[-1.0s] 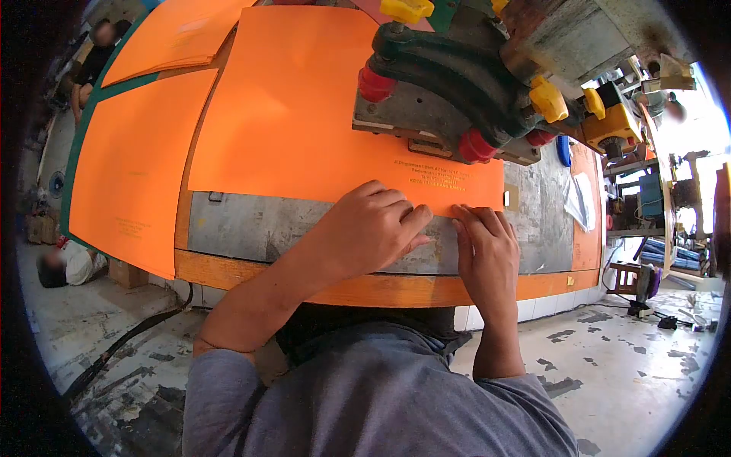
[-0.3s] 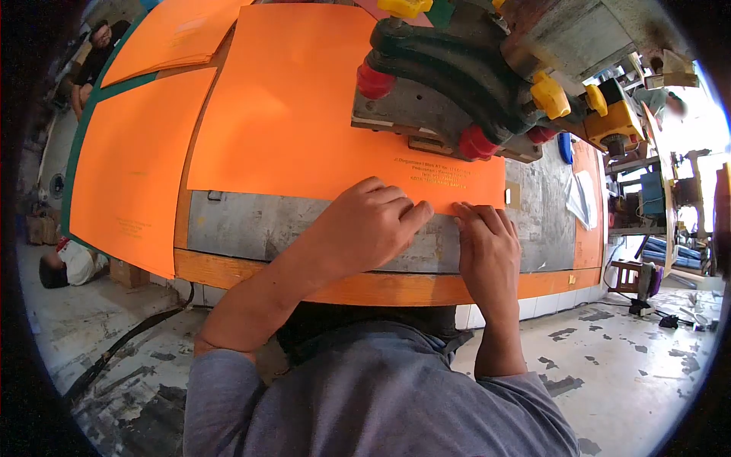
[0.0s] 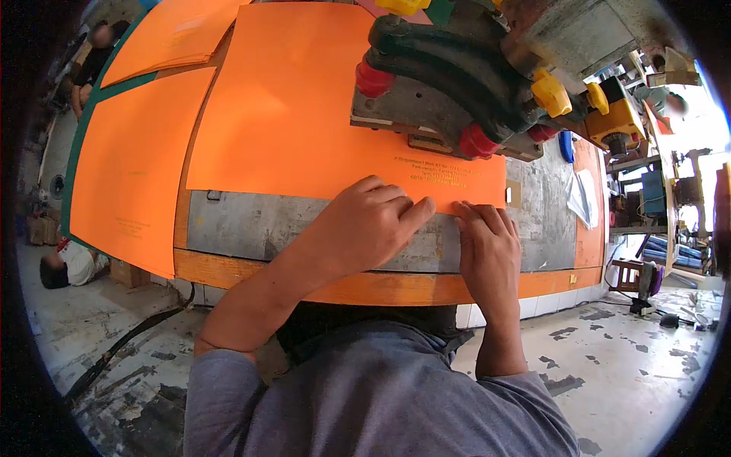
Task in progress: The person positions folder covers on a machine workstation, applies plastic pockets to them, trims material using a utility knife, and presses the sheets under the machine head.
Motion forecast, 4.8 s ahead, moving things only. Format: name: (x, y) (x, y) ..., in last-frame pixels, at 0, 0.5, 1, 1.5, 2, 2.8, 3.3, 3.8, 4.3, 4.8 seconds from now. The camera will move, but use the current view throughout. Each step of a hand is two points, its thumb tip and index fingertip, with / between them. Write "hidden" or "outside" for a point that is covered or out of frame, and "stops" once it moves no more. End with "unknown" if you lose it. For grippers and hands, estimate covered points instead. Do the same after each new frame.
orange folder cover with gold lettering: (320, 117) (320, 117) (320, 117) (320, 117) (336, 120) (351, 125) (363, 185) (370, 194) (370, 197) (357, 194)
clear plastic pocket trim strip: hidden hidden hidden hidden hidden hidden (447, 213) (466, 222) (342, 221) (390, 255)
left hand: (403, 231)/(421, 205) (403, 228)/(423, 201) (407, 225)/(424, 206) (406, 217)/(420, 200) (389, 216)/(413, 199) (370, 188)/(393, 175) (427, 238)/(429, 210) (464, 221)/(456, 216) (310, 211)/(303, 215) (386, 271)/(382, 249)
right hand: (464, 226)/(462, 208) (463, 226)/(461, 207) (460, 226)/(462, 208) (460, 226)/(465, 206) (467, 227)/(456, 203) (495, 208)/(485, 181) (455, 268)/(457, 250) (452, 268)/(455, 250) (451, 269)/(454, 247) (383, 287)/(380, 267)

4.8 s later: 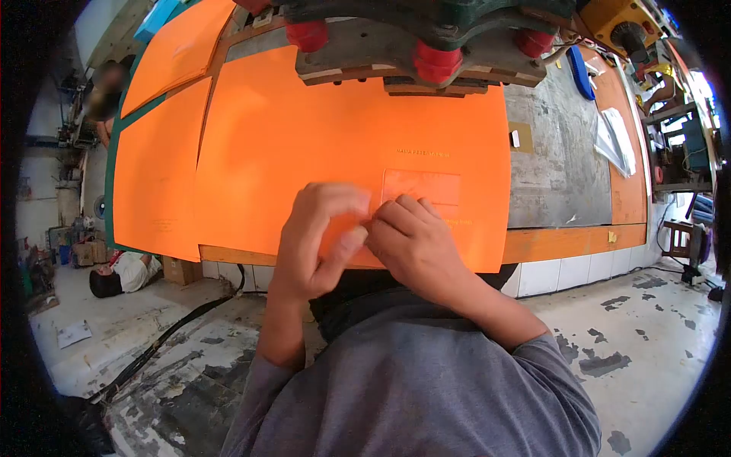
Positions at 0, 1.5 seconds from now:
left hand: (358, 229)/(356, 207) (398, 213)/(397, 167)
right hand: (370, 248)/(364, 228) (452, 229)/(467, 228)

